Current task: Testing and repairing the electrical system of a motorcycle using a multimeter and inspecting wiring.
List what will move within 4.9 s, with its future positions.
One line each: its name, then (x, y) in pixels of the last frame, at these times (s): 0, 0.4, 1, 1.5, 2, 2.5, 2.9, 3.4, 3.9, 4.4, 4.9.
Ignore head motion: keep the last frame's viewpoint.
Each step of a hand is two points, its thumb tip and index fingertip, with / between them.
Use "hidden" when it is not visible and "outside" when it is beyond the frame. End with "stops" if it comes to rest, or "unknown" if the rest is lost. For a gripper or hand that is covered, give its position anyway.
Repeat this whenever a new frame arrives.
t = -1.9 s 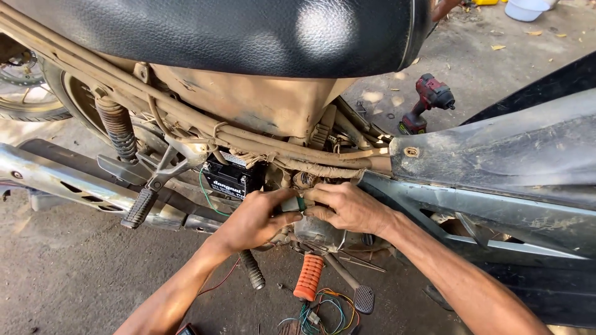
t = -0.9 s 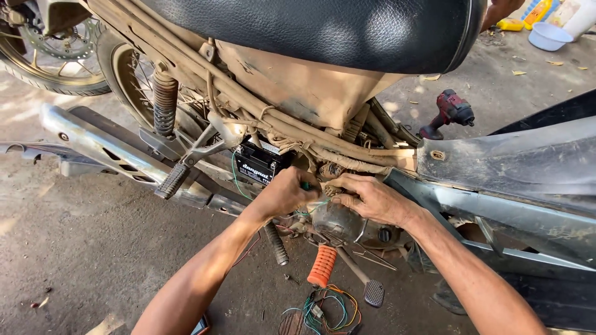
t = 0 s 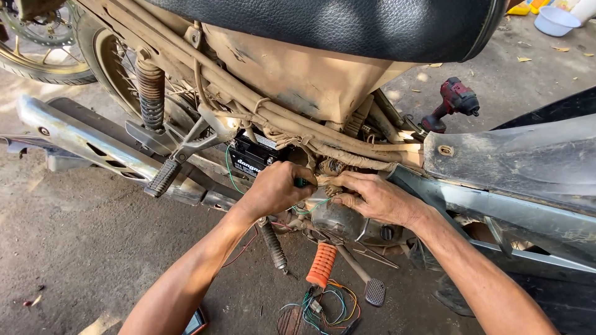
small grey relay with green socket: (299, 181) (302, 181) (306, 182) (308, 180) (306, 180) hidden hidden hidden hidden hidden outside
orange and black multimeter: (195, 324) (195, 324) (195, 324) (195, 324) (195, 324) (195, 324) (195, 324) (195, 324) (195, 324) (195, 324) (141, 333)
left hand: (315, 193)/(319, 189) (318, 192)/(321, 187) (324, 194)/(323, 188) (318, 201)/(318, 192) (321, 196)/(320, 188) (323, 188)/(331, 180) (327, 192)/(332, 181) (333, 192)/(334, 182) (272, 198)/(276, 188) outside/(266, 328) outside/(164, 312)
right hand: (330, 200)/(325, 187) (330, 200)/(324, 187) (333, 201)/(324, 180) (331, 197)/(312, 184) (334, 198)/(320, 186) (336, 197)/(328, 183) (336, 196)/(332, 183) (336, 199)/(331, 181) (331, 209)/(322, 183) (335, 196)/(337, 178) unknown

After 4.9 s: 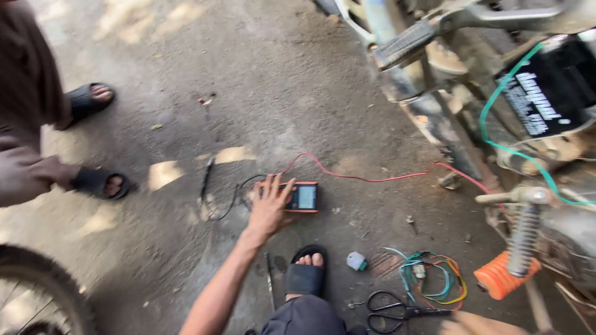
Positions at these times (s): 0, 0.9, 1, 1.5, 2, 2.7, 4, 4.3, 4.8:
orange and black multimeter: (287, 197) (383, 227) (383, 227) (383, 227) (383, 227) (387, 227) (391, 225) (392, 227) (388, 221)
test probe with black lead: (206, 179) (206, 179) (206, 179) (206, 179) (224, 161) (380, 218) (372, 222) (364, 196) (370, 207)
left hand: (299, 219)/(295, 180) (458, 195)/(480, 186) (458, 189)/(458, 188) (196, 177)/(184, 175) (229, 164)/(224, 161) (382, 229)/(385, 219) (380, 231)/(368, 224) (366, 204)/(362, 207) (373, 219)/(371, 214)

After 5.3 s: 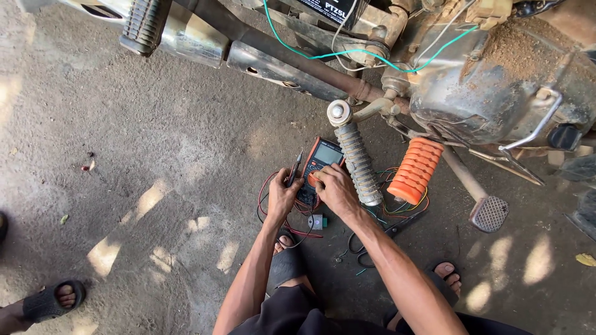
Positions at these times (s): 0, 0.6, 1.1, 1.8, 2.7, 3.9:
test probe with black lead: (294, 169) (290, 173) (275, 218) (269, 238) (403, 321) hidden
test probe with red lead: hidden hidden hidden (182, 242) (266, 289) hidden
left hand: (303, 180)/(299, 176) (291, 176)/(294, 178) (264, 222)/(270, 218) (187, 223)/(166, 207) (304, 285)/(317, 246) unknown
right hand: (316, 183)/(316, 176) (316, 187)/(314, 183) (281, 208)/(275, 204) (292, 215)/(285, 216) outside outside

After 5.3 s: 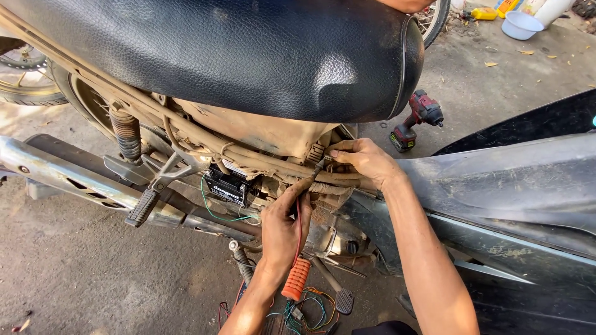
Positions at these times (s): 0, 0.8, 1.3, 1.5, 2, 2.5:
test probe with red lead: (308, 182) (318, 174) (317, 175) (319, 180) (317, 193) (315, 182)
left hand: (308, 197)/(313, 184) (314, 192)/(323, 180) (315, 190)/(325, 178) (320, 182)/(331, 169) (318, 189)/(327, 177) (319, 175)/(328, 164)

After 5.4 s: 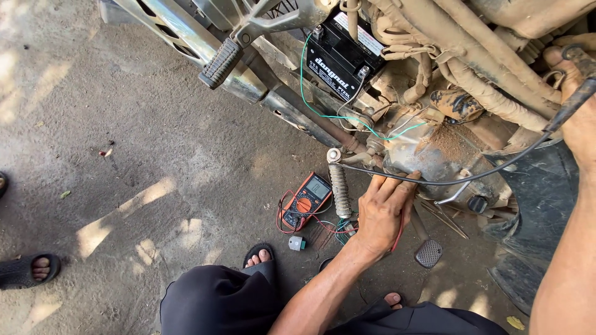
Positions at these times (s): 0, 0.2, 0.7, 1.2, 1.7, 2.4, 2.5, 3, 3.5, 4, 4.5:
test probe with black lead: (573, 100) (573, 101) (552, 93) (529, 94) (519, 84) (531, 88) (545, 95) (560, 76) (547, 72) (551, 68) hidden
test probe with red lead: (407, 200) (407, 202) (413, 198) (550, 141) (544, 125) (549, 131) (552, 139) (558, 127) (432, 203) (384, 255) hidden
left hand: (409, 189)/(416, 173) (413, 186)/(420, 176) (417, 186)/(428, 183) outside outside outside outside outside (459, 196)/(448, 195) (381, 261)/(376, 253) (399, 277)/(401, 275)
right hand: (556, 82)/(554, 58) (557, 55)/(583, 47) (581, 54)/(582, 44) (585, 52)/outside (581, 50)/outside (580, 51)/outside (583, 52)/outside (594, 47)/outside outside (580, 42)/(583, 35) unknown

